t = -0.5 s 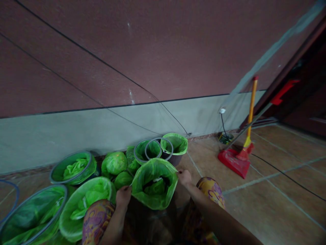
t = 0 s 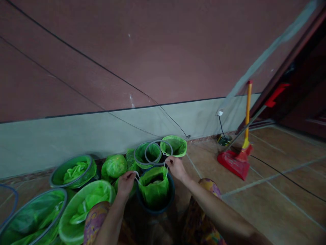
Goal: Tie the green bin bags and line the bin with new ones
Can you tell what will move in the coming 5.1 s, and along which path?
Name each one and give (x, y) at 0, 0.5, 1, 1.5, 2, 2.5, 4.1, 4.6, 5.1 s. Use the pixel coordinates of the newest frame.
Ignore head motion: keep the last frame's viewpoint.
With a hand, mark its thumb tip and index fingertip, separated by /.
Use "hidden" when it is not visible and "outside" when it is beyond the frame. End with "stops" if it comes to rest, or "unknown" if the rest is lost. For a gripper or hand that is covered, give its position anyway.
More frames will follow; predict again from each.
filled green drawstring bin bag: (154, 188) (154, 192) (152, 192) (152, 195) (153, 194) (151, 194) (157, 193) stops
left hand: (135, 172)/(137, 172) (144, 165)/(147, 169) (144, 162)/(149, 163) (145, 162)/(149, 163) (152, 175)/(153, 182) (156, 186)/(156, 190) (151, 184)/(156, 183) (150, 183)/(155, 185) (150, 184)/(153, 183)
right hand: (167, 160)/(165, 163) (153, 158)/(152, 161) (151, 154)/(152, 157) (143, 172)/(144, 173) (150, 159)/(151, 160) (142, 157)/(141, 157) (155, 184)/(153, 185) (157, 176)/(156, 179) unknown

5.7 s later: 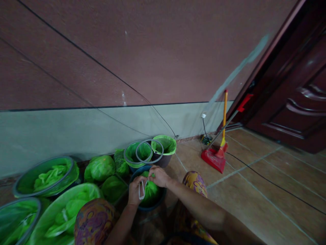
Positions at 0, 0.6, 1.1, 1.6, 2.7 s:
left hand: (146, 180)/(147, 182) (135, 184)/(139, 184) (144, 176)/(143, 182) (150, 182)/(150, 187) (146, 181)/(147, 178)
right hand: (149, 179)/(148, 179) (156, 175)/(158, 178) (150, 178)/(152, 182) unknown

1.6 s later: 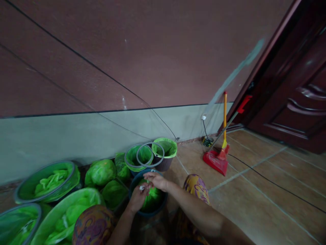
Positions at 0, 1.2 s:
left hand: (151, 186)/(151, 192) (147, 185)/(148, 182)

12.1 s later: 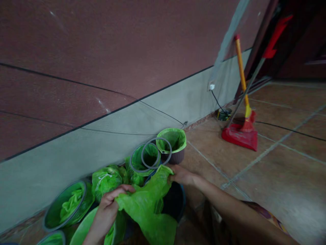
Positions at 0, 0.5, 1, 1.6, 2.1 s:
empty green bin bag: (149, 206) (150, 189) (155, 202) (169, 209) (168, 207)
left hand: (127, 198)/(128, 200) (107, 199)/(105, 194) (121, 188)/(121, 187) (153, 176)/(154, 179) (159, 179)/(158, 171)

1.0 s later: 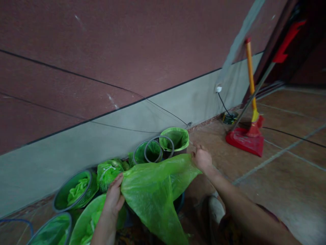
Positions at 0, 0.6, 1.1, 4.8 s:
empty green bin bag: (155, 193) (167, 199) (167, 196) (159, 165)
left hand: (126, 176)/(125, 176) (155, 169)/(156, 172) (161, 172)/(160, 165) (111, 174)/(112, 175)
right hand: (192, 152)/(192, 148) (160, 164)/(159, 165) (160, 162)/(159, 165) (195, 140)/(193, 136)

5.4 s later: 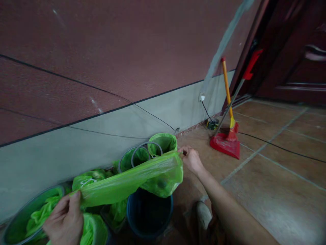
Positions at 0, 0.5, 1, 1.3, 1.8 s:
empty green bin bag: (140, 178) (126, 195) outside outside outside
left hand: (80, 191)/(81, 196) (96, 203)/(85, 191) outside outside unknown
right hand: (182, 155)/(178, 154) (152, 174)/(153, 174) (133, 244)/(123, 242) outside (172, 224)/(165, 225)

